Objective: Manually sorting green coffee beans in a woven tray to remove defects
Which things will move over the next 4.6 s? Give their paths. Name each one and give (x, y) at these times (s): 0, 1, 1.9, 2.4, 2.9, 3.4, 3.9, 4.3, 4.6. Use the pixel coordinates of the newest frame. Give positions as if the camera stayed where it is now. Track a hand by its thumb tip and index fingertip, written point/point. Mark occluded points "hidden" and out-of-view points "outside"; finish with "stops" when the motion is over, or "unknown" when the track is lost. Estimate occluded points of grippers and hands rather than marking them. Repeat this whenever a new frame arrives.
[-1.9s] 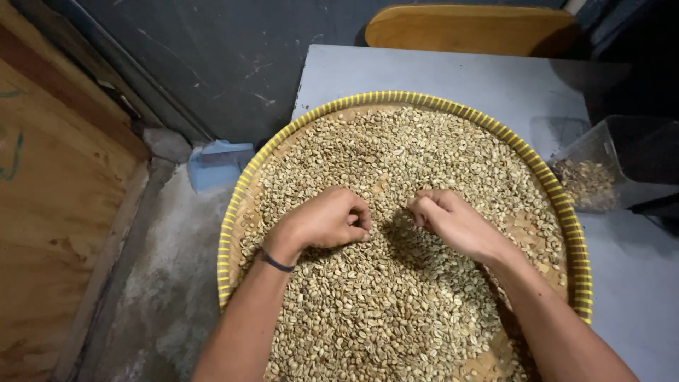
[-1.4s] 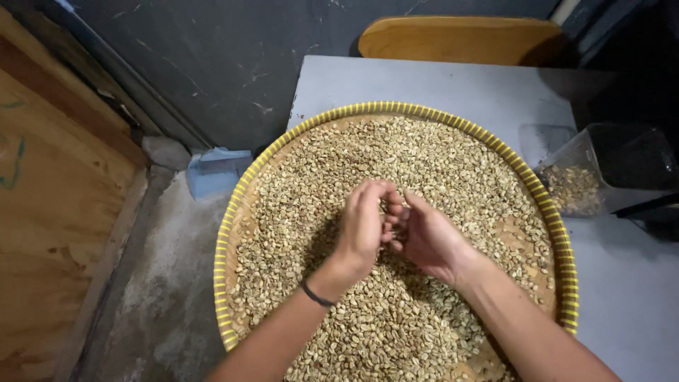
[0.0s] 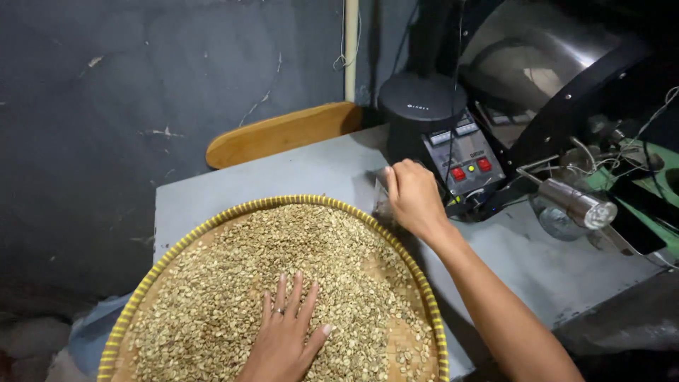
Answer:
pile of green coffee beans: (281, 324) (307, 322) (297, 341) (294, 351) (294, 351) (295, 354) (296, 355) (300, 358) (296, 350)
left hand: (331, 324)/(315, 280) (284, 334)/(273, 295) (313, 335)/(289, 294) outside/(305, 338) outside/(268, 349) outside/(260, 343) (292, 359)/(265, 315) (281, 322)/(262, 290) (287, 323)/(261, 284)
right hand: (387, 170)/(397, 186) (287, 365)/(282, 310) (310, 314)/(302, 275) (338, 344)/(322, 303) outside/(323, 336) (330, 375)/(323, 309) (286, 372)/(272, 318) (297, 333)/(289, 289) (282, 289)/(279, 249)

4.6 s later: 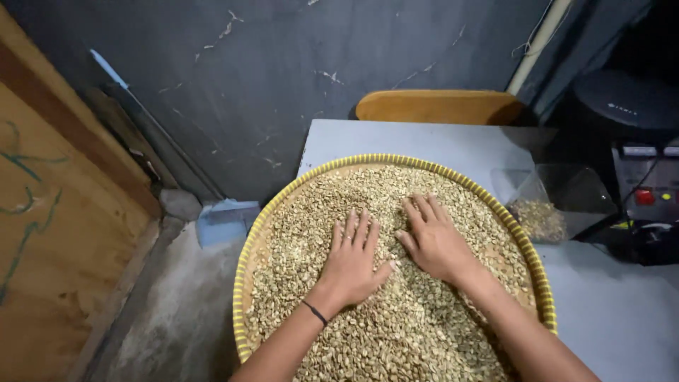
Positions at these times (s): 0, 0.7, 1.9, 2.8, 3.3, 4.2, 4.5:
left hand: (393, 264)/(377, 225) (345, 212)/(346, 184) (446, 319)/(432, 272) (339, 278)/(356, 252) (325, 273)/(346, 251) (351, 287)/(359, 282) (354, 283)/(352, 284)
right hand: (395, 236)/(402, 204) (427, 222)/(413, 212) (417, 218)/(405, 203) (396, 256)/(396, 227) (360, 289)/(357, 279) (407, 243)/(405, 236) (394, 265)/(383, 262)

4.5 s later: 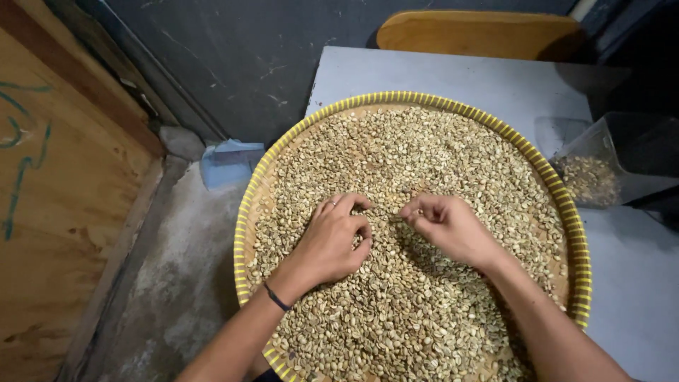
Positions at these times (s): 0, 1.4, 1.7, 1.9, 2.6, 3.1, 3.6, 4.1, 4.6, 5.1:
left hand: (367, 243)/(365, 244) (400, 200)/(399, 204) (401, 198)/(400, 200) (397, 197)/(394, 200) (374, 168)/(377, 170) (388, 199)/(390, 200) (367, 153)/(375, 170) (367, 174)/(367, 179) (379, 199)/(376, 205) (386, 221)/(391, 215)
right hand: (415, 226)/(402, 221) (433, 195)/(424, 186) (414, 200)/(411, 196) (414, 202)/(413, 201) (405, 196)/(399, 195) (432, 180)/(429, 177) (422, 190)/(420, 180) (420, 202)/(418, 196) (434, 184)/(432, 185) (411, 235)/(412, 224)

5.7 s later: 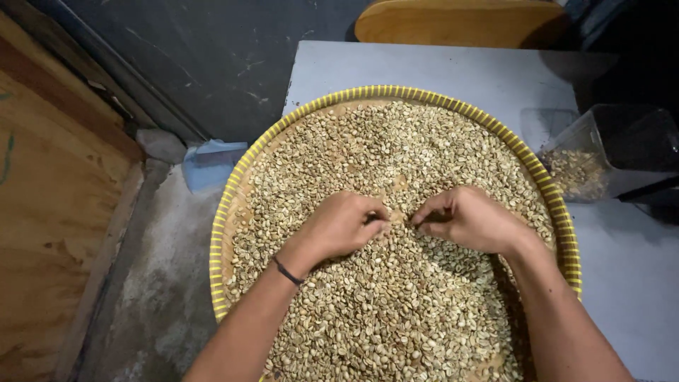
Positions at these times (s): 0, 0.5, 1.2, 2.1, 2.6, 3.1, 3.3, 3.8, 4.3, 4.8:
left hand: (378, 231)/(387, 229) (375, 232)/(387, 227) (378, 235)/(378, 233) (349, 198)/(355, 191) (341, 193)/(346, 191) (352, 199)/(352, 198) (351, 197)/(353, 201) (350, 197)/(345, 204) (333, 165)/(339, 166) (336, 188)/(338, 191)
right hand: (423, 233)/(418, 234) (415, 239)/(415, 229) (441, 184)/(423, 187) (393, 199)/(400, 196) (379, 194)/(372, 191) (380, 202)/(385, 196) (399, 173)/(395, 177) (378, 208)/(370, 206) (366, 205)/(356, 199) (390, 211)/(401, 207)

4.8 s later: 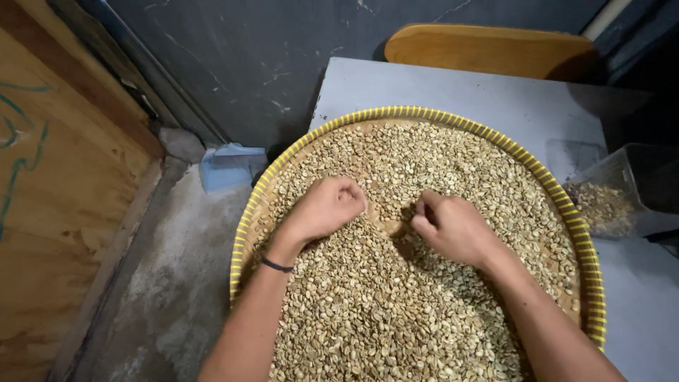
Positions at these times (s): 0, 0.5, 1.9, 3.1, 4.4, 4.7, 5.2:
left hand: (361, 204)/(362, 207) (363, 238)/(356, 242) (332, 200)/(331, 210) (386, 213)/(386, 217) (364, 196)/(365, 200) (375, 221)/(383, 214) (382, 224)/(383, 225)
right hand: (412, 232)/(423, 229) (419, 218)/(408, 237) (434, 193)/(423, 199) (467, 189)/(450, 185) (424, 237)/(428, 237) (426, 229)/(426, 224) (425, 208)/(412, 213)

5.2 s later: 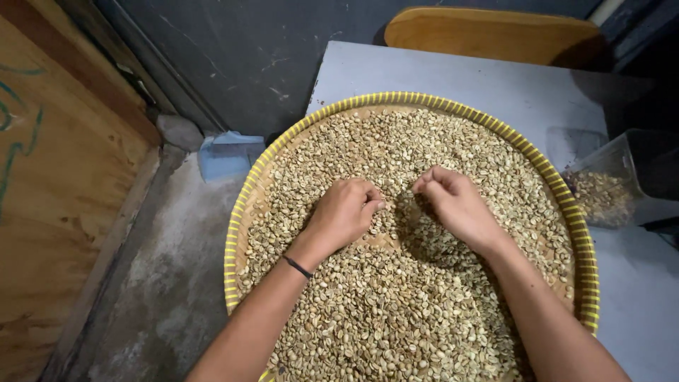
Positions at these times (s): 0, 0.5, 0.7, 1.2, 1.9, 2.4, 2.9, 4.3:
left hand: (377, 211)/(377, 211) (373, 170)/(383, 170) (400, 177)/(406, 174) (411, 191)/(390, 142) (324, 314)/(305, 265) (312, 225)/(333, 210) (348, 225)/(351, 215) (354, 209)/(355, 208)
right hand: (420, 194)/(407, 200) (403, 183)/(393, 198) (417, 168)/(385, 188) (406, 179)/(396, 201) (413, 151)/(417, 166) (395, 216)/(382, 214) (399, 236)/(396, 229) (380, 243)/(386, 233)

